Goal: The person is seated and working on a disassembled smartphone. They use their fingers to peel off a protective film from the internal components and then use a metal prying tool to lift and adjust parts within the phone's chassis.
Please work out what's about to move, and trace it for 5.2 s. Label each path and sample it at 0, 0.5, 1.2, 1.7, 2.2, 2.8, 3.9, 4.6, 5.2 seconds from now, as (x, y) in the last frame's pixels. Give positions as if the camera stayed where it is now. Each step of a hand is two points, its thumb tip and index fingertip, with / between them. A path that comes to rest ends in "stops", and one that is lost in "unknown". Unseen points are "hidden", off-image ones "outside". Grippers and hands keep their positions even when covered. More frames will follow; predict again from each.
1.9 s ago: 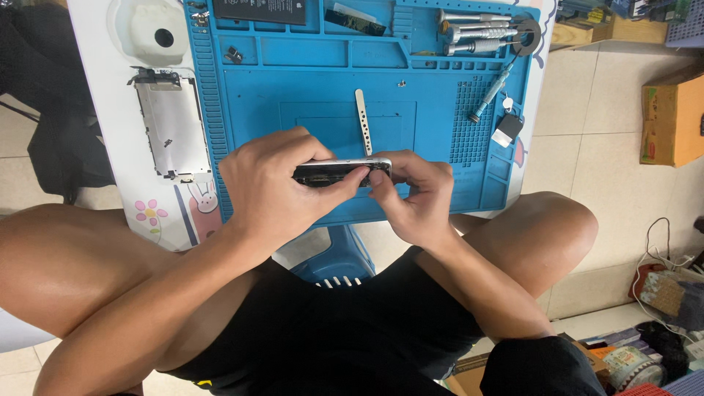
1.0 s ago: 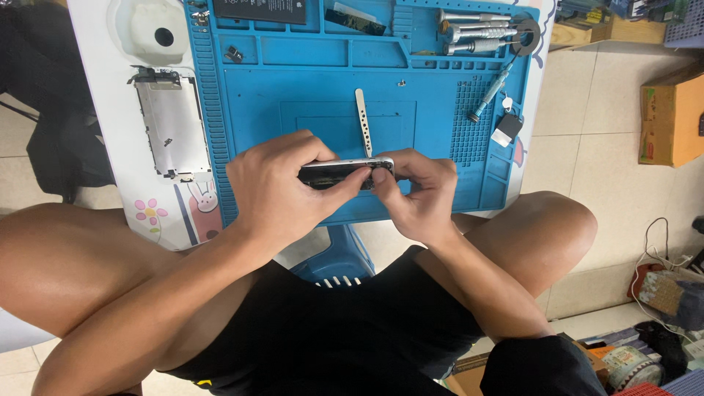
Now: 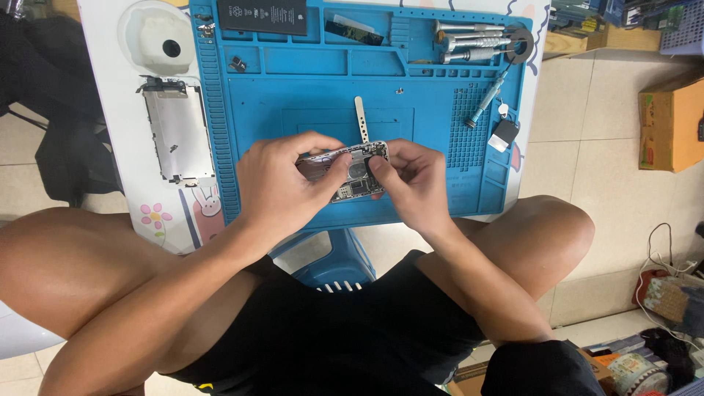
opened smartphone chassis: (333, 177) (334, 178) (337, 175) (343, 188) (342, 172) (334, 172) (326, 154) (324, 158) (326, 160)
left hand: (348, 154)/(342, 149) (352, 154)/(346, 151) (355, 154)/(347, 153) (355, 165)/(353, 147) (352, 149)/(346, 142) (332, 137)/(326, 154) (352, 151)/(344, 157) (348, 150)/(341, 155) (350, 150)/(348, 148)
right hand: (368, 160)/(362, 159) (372, 161)/(364, 161) (377, 155)/(367, 163) (373, 151)/(355, 160) (368, 159)/(361, 144) (349, 181)/(356, 184) (363, 168)/(351, 180) (349, 187)/(343, 182) (349, 188)/(347, 185)

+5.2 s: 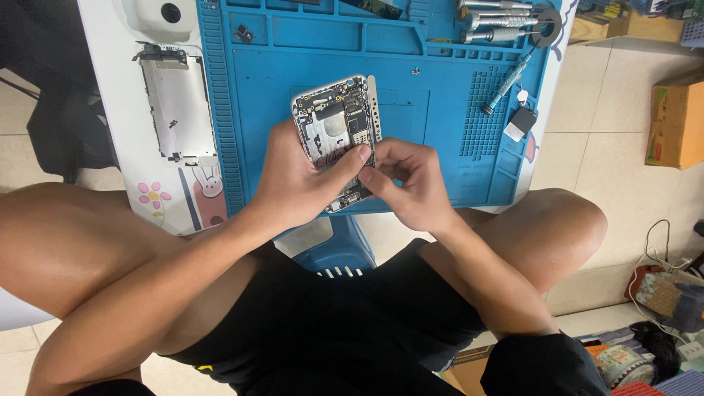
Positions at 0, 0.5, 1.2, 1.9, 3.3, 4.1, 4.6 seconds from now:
left hand: (367, 133)/(363, 130) (366, 132)/(360, 138) (367, 137)/(363, 145) (364, 146)/(368, 139) (367, 142)/(368, 141) stops

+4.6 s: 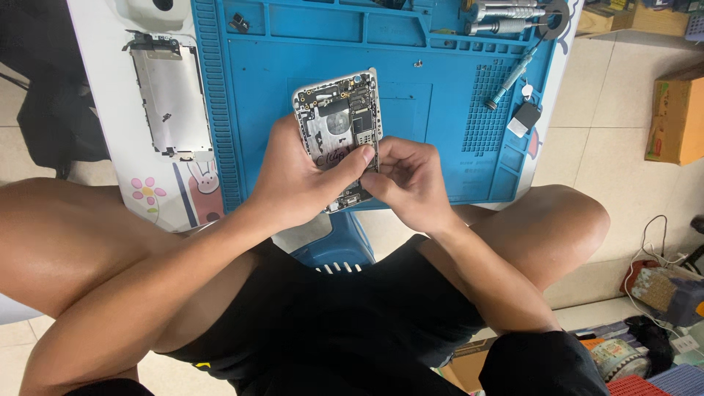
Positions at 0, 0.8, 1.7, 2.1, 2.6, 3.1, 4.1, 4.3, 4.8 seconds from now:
opened smartphone chassis: (340, 140) (342, 144) (343, 149) (341, 148) (339, 148) (342, 156) (346, 167) (346, 166) (339, 157)
left hand: (370, 137)/(367, 136) (370, 140)/(368, 148) (375, 148)/(373, 147) (374, 155)/(371, 142) (373, 155)/(370, 144) (373, 160)/(353, 160) (378, 171)/(353, 178) (379, 172)/(360, 175) (375, 166)/(365, 161)
right hand: (357, 174)/(359, 170) (357, 173)/(358, 171) (364, 179)/(365, 176) (364, 178)/(375, 184) (363, 180)/(377, 186) (364, 178)/(370, 182) (365, 193)/(366, 184) (363, 196)/(368, 187) (363, 193)/(370, 191)

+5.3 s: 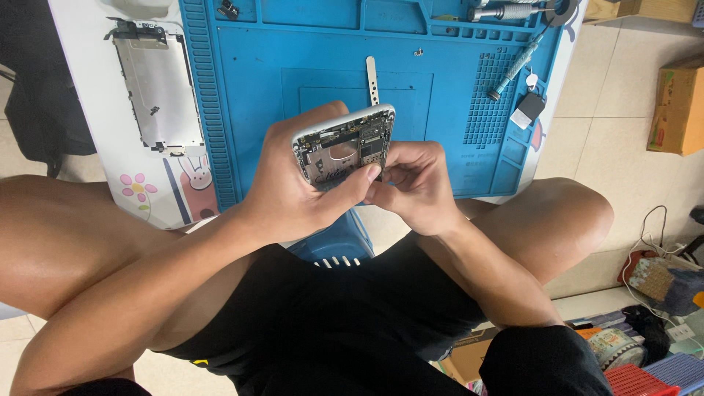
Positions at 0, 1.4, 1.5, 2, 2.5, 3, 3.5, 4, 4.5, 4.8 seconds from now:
opened smartphone chassis: (342, 155) (388, 68) (385, 79) (378, 86) (382, 93) (387, 93) (384, 95) (386, 89) (385, 93) (387, 97)
left hand: (374, 161)/(358, 161) (377, 115)/(372, 114) (378, 108)/(361, 119) (367, 123)/(359, 125) (369, 128)/(361, 127) (371, 131)/(365, 133) (369, 130)/(361, 132) (368, 129)/(364, 127) (367, 130)/(358, 134) (368, 132)/(360, 134)
right hand: (358, 188)/(366, 183) (384, 116)/(383, 106) (380, 124)/(378, 115) (374, 129)/(371, 121) (375, 133)/(373, 127) stops

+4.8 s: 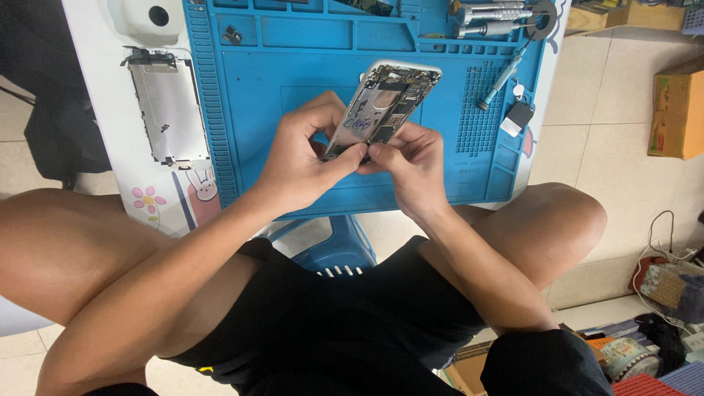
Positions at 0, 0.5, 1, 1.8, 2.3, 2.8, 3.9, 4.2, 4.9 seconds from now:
opened smartphone chassis: (378, 111) (384, 120) (386, 123) (338, 131) (325, 121) (329, 137) stops
left hand: (361, 144)/(353, 146) (362, 148)/(362, 149) (365, 150)/(365, 150) (369, 138)/(350, 152) (370, 133)/(365, 133) (372, 134)/(364, 141) (375, 140)/(364, 133) (378, 141)/(368, 144) (371, 150)/(368, 142)
right hand: (370, 149)/(369, 143) (369, 150)/(367, 142) (371, 151)/(367, 142) (364, 158)/(363, 156) (364, 146)/(373, 125) (366, 151)/(377, 138) (365, 153)/(376, 145) stops

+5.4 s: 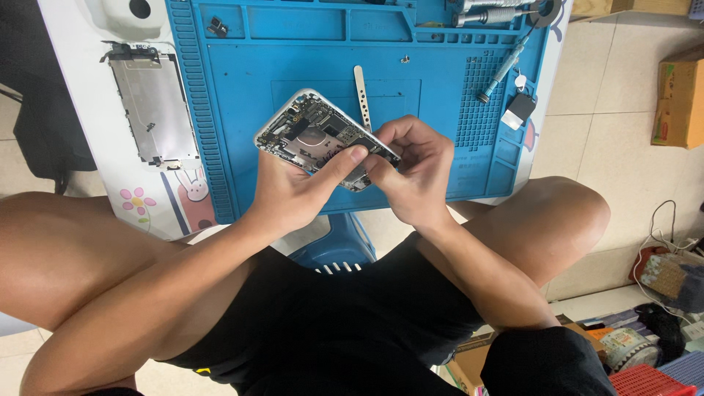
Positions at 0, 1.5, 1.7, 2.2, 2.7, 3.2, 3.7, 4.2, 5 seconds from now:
opened smartphone chassis: (324, 139) (356, 157) (351, 161) (312, 153) (338, 150) stops
curved metal tweezers: hidden (364, 109) (364, 109) (367, 118) (434, 116) (442, 124) stops
left hand: (366, 142)/(363, 142) (353, 130)/(352, 125) (350, 128)/(348, 129) (300, 112)/(300, 119) (333, 116)/(328, 77) (331, 126)/(327, 94) (344, 136)/(342, 122) (362, 147)/(350, 129) (364, 177)/(352, 117)
right hand: (364, 153)/(376, 147) (366, 132)/(371, 136) (362, 136)/(366, 139) (368, 121)/(382, 123) (436, 118)/(439, 116) (450, 107)/(464, 109) (460, 89)/(455, 90) (471, 82)/(466, 87) (503, 66)/(503, 78)

